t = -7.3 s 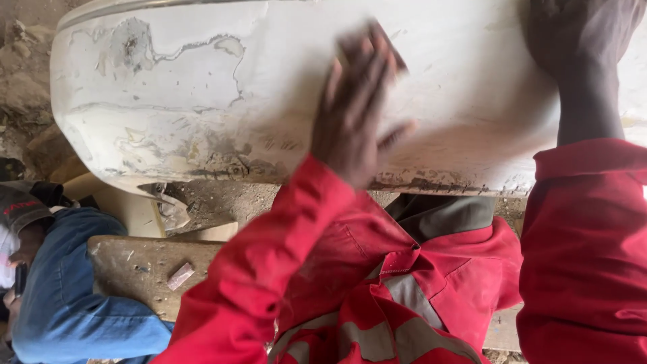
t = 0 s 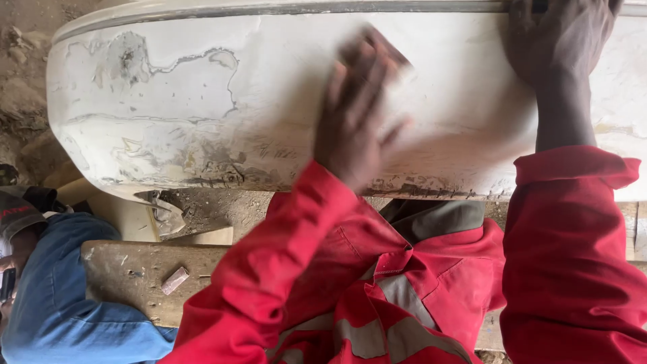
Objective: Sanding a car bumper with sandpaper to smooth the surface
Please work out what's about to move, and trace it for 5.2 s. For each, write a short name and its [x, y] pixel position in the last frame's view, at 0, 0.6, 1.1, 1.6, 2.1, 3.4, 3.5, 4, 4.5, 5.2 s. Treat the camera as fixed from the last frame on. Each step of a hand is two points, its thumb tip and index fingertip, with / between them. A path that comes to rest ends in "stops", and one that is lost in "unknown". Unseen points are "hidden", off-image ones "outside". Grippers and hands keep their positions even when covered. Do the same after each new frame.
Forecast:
folded brown sandpaper: [376, 57] [347, 77] [358, 105] [316, 71] [259, 36] [276, 55] [335, 96] [252, 45] [240, 42] [257, 43]
left hand: [412, 119]/[387, 62] [383, 132]/[360, 81] [396, 168]/[372, 109] [359, 126]/[328, 71] [314, 83]/[271, 37] [337, 109]/[286, 54] [381, 168]/[342, 101] [309, 88]/[264, 45] [293, 82]/[251, 41] [313, 96]/[274, 48]

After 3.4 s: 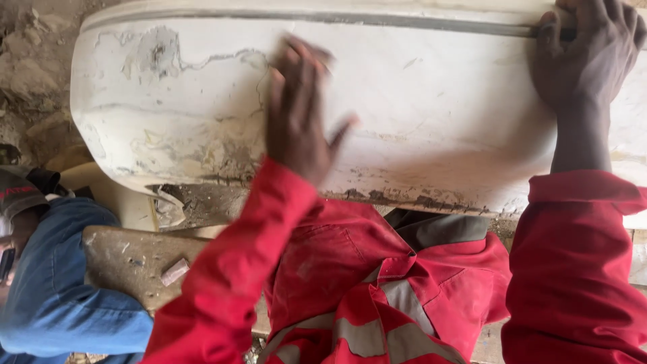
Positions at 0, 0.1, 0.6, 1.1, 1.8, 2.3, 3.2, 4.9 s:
folded brown sandpaper: [304, 59] [360, 104] [280, 46] [268, 42] [286, 45] [307, 43] [360, 68] [330, 14]
left hand: [359, 115]/[314, 58] [399, 178]/[367, 109] [333, 93]/[291, 47] [317, 86]/[279, 42] [336, 102]/[301, 51] [351, 101]/[323, 51] [396, 138]/[369, 75] [377, 71]/[346, 22]
right hand: [550, 16]/[562, 12] [550, 20]/[559, 10] [550, 21]/[559, 13] [549, 17]/[565, 15] [551, 17]/[567, 31] [557, 29]/[568, 55] [554, 18]/[569, 38] [550, 17]/[570, 14]

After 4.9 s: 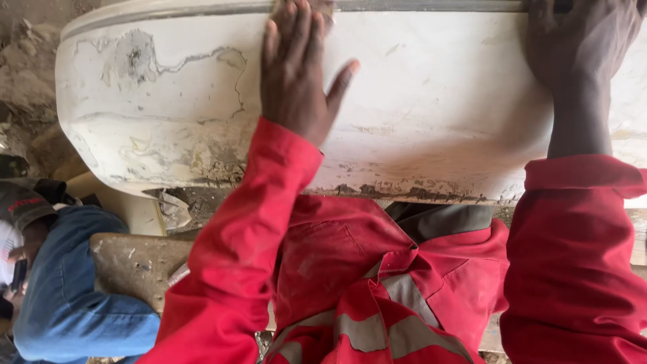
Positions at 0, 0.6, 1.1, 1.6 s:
folded brown sandpaper: [306, 10] [330, 9] [352, 17] [445, 84]
left hand: [361, 66]/[325, 18] [386, 64]/[349, 11] [399, 79]/[364, 21] [466, 164]/[454, 99]
right hand: outside outside outside/[555, 3] outside/[554, 1]

